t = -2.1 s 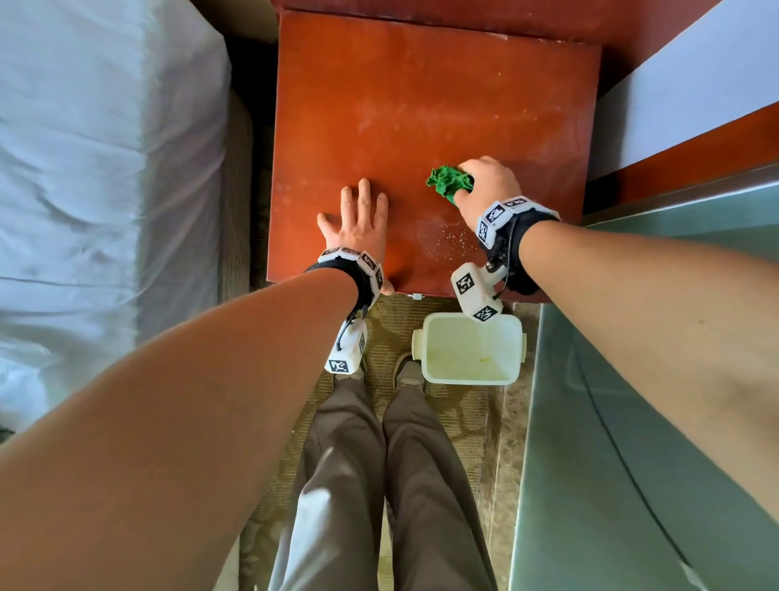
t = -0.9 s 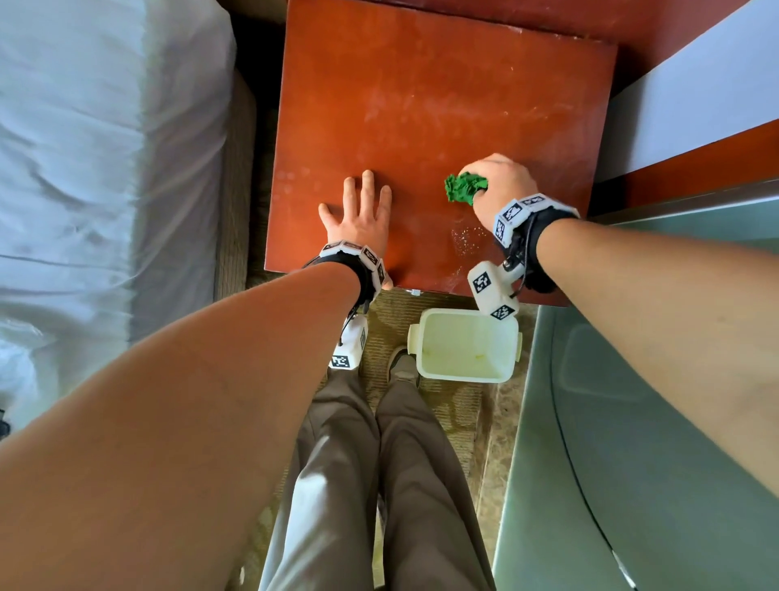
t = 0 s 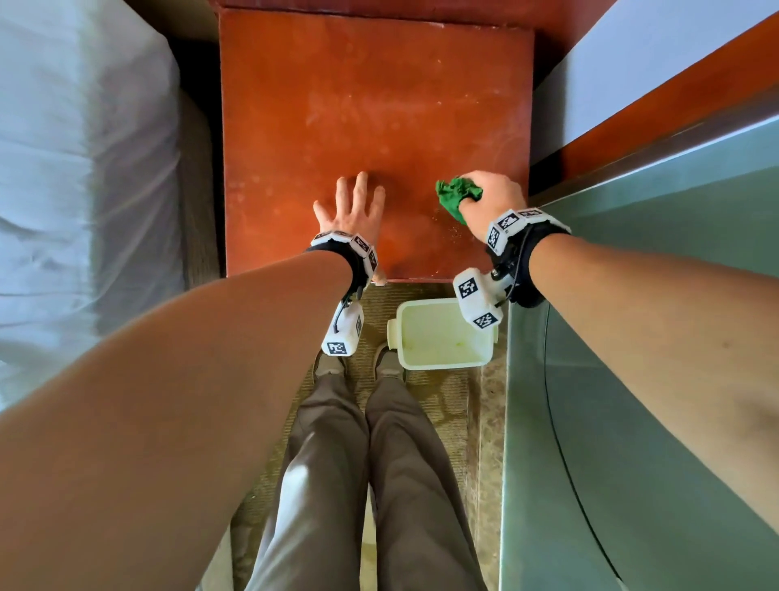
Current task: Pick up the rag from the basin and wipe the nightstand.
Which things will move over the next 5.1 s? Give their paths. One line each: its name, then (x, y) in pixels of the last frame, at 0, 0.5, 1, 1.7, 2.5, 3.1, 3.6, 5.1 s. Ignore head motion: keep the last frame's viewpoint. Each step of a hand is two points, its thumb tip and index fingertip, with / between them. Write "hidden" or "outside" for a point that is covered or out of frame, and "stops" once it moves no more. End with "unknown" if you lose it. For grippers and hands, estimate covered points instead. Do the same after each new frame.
green rag: (456, 195) (448, 184) (422, 252) (447, 281) (496, 171) (464, 268) (500, 187) (509, 254)
left hand: (382, 287)/(375, 189) (376, 287)/(375, 192) (378, 287)/(371, 190) (376, 287)/(372, 190) (422, 283)/(422, 188) stops
right hand: (468, 197)/(460, 178) (465, 187)/(450, 170) (442, 240)/(408, 246) (456, 265)/(432, 281) (507, 177)/(504, 156) (481, 259)/(454, 257) (521, 191)/(501, 172) (528, 257)/(506, 239)

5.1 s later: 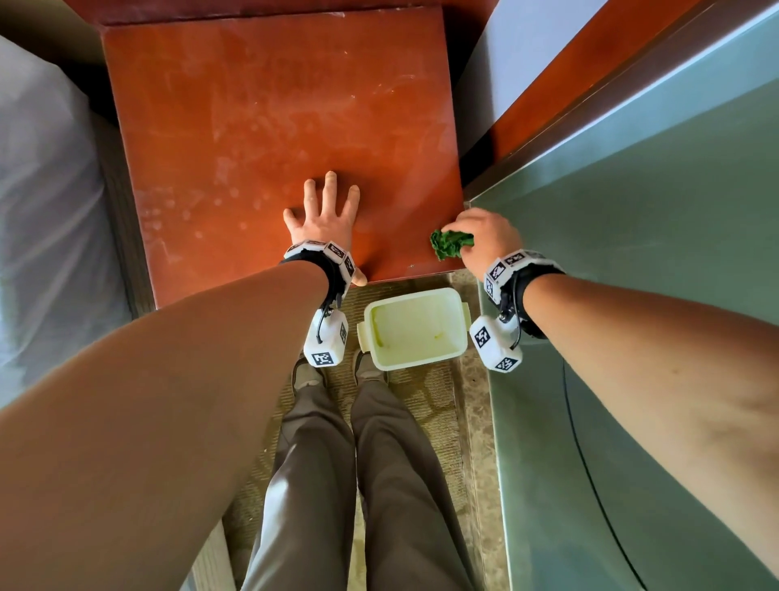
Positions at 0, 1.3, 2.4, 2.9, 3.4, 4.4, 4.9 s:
green rag: (449, 244) (387, 255) (322, 141) (295, 110) (321, 111) (369, 94) (365, 86)
left hand: (364, 288)/(351, 187) (356, 281)/(352, 192) (314, 164)/(313, 141) (281, 135)/(287, 125) (320, 140)/(327, 104) (355, 93)/(350, 107) (364, 97)/(358, 87)
right hand: (468, 244)/(444, 229) (393, 259)/(382, 232) (326, 122)/(314, 108) (313, 98)/(303, 81) (334, 96)/(324, 82) (385, 78)/(382, 78) (405, 79)/(395, 79)

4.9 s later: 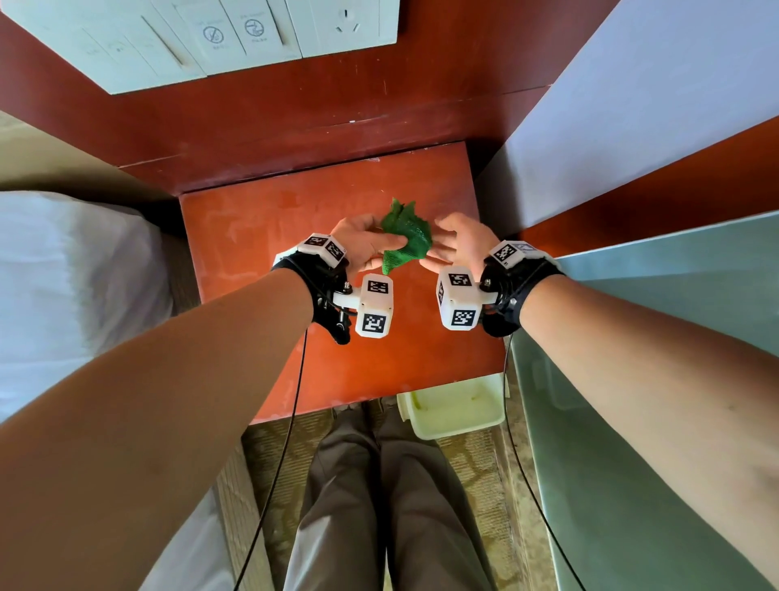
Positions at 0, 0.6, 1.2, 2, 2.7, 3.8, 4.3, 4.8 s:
green rag: (404, 235) (417, 231) (417, 244) (457, 205) (422, 203) (376, 193) (378, 229) (370, 220)
left hand: (405, 248)/(398, 236) (418, 245)/(405, 243) (418, 254)/(417, 240) (368, 221)/(366, 220) (368, 264)/(344, 184) (367, 263)/(343, 183) (343, 261)/(317, 202) (262, 338)/(223, 279)
right hand: (440, 226)/(430, 224) (433, 221)/(430, 197) (427, 246)/(439, 217) (463, 226)/(475, 187) (435, 241)/(425, 206) (402, 226)/(378, 197) (405, 249)/(382, 227) (383, 248)/(377, 222)

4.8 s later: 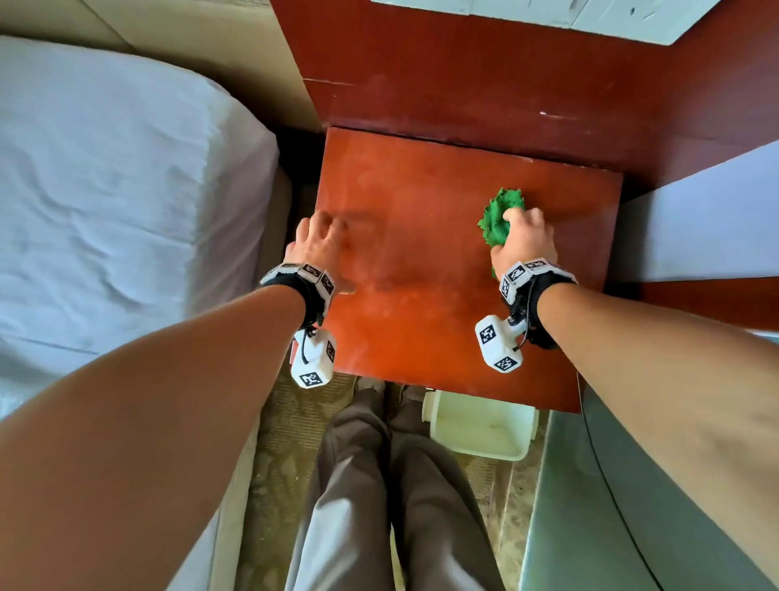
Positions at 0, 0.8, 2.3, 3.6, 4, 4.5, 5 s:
green rag: (500, 218) (363, 258) (321, 305) (319, 290) (318, 336) (344, 309) (316, 315)
left hand: (356, 293)/(339, 223) (350, 318)/(330, 233) (328, 305)/(313, 267) (334, 325)/(334, 278) (332, 385)/(333, 339) (359, 357)/(360, 312) (317, 359)/(333, 316)
right hand: (504, 250)/(506, 223) (389, 275)/(364, 259) (341, 314)/(326, 288) (382, 350)/(386, 304) stops

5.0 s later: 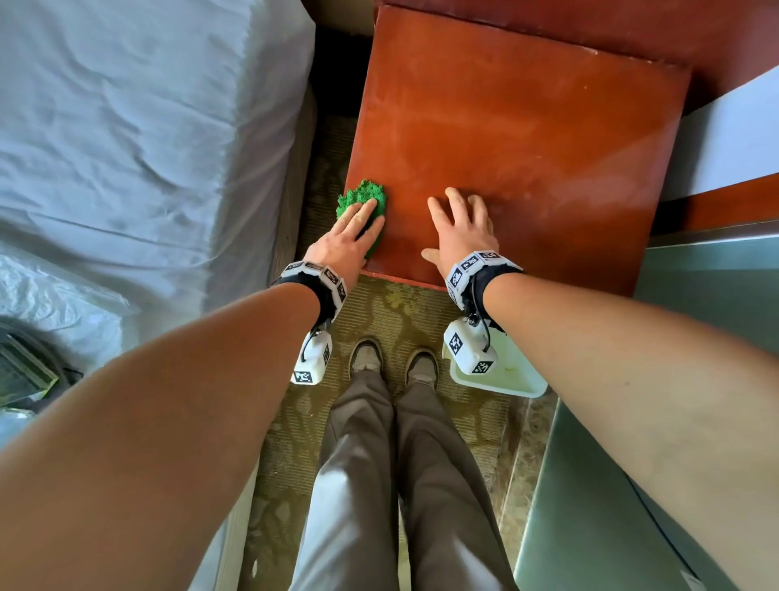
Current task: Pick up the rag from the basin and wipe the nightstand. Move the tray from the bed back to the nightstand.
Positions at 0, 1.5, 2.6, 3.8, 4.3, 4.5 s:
green rag: (362, 210) hidden outside outside outside outside
round tray with glasses, ashtray and sign: (19, 384) (19, 384) (19, 384) (21, 400) outside outside

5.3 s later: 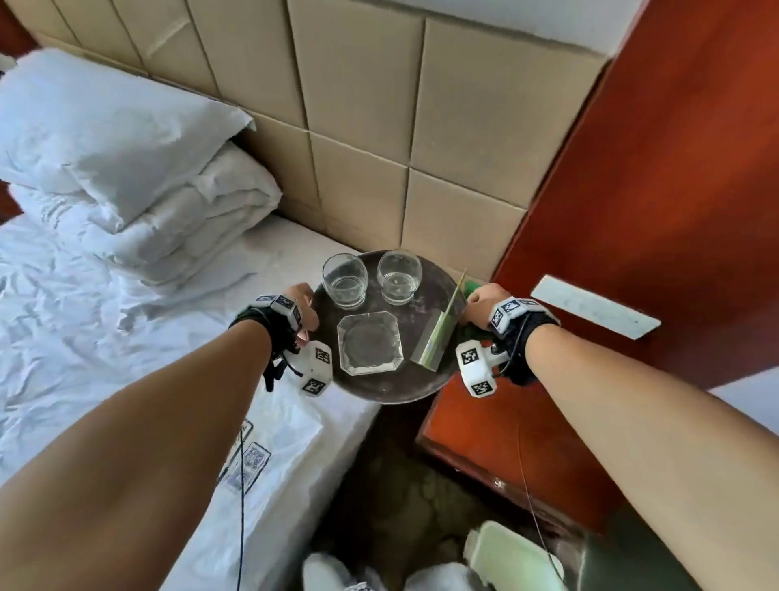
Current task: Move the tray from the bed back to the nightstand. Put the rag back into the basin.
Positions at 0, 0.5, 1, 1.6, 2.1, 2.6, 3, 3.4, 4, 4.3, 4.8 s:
green rag: (471, 295) (611, 378) (608, 418) (583, 414) (580, 403) (583, 399) (602, 410) (610, 446) (574, 530) (562, 563) outside
round tray with glasses, ashtray and sign: (386, 327) (533, 365) (540, 396) (529, 395) (525, 388) stops
left hand: (305, 327)/(311, 310) (463, 348)/(468, 330) (485, 376)/(491, 367) (484, 371)/(490, 367) (481, 368)/(483, 361) (485, 370)/(481, 361) (529, 365)/(525, 361) (609, 422)/(586, 400) (567, 512)/(555, 503) (549, 546)/(543, 530) (525, 570)/(528, 563)
right hand: (457, 315)/(473, 319) (602, 364)/(611, 383) (605, 426)/(608, 428) (577, 416)/(583, 422) (573, 409)/(579, 412) (576, 408)/(580, 408) (603, 416)/(597, 398) (605, 451)/(611, 426) (601, 559)/(600, 531) (591, 589)/(591, 571) outside

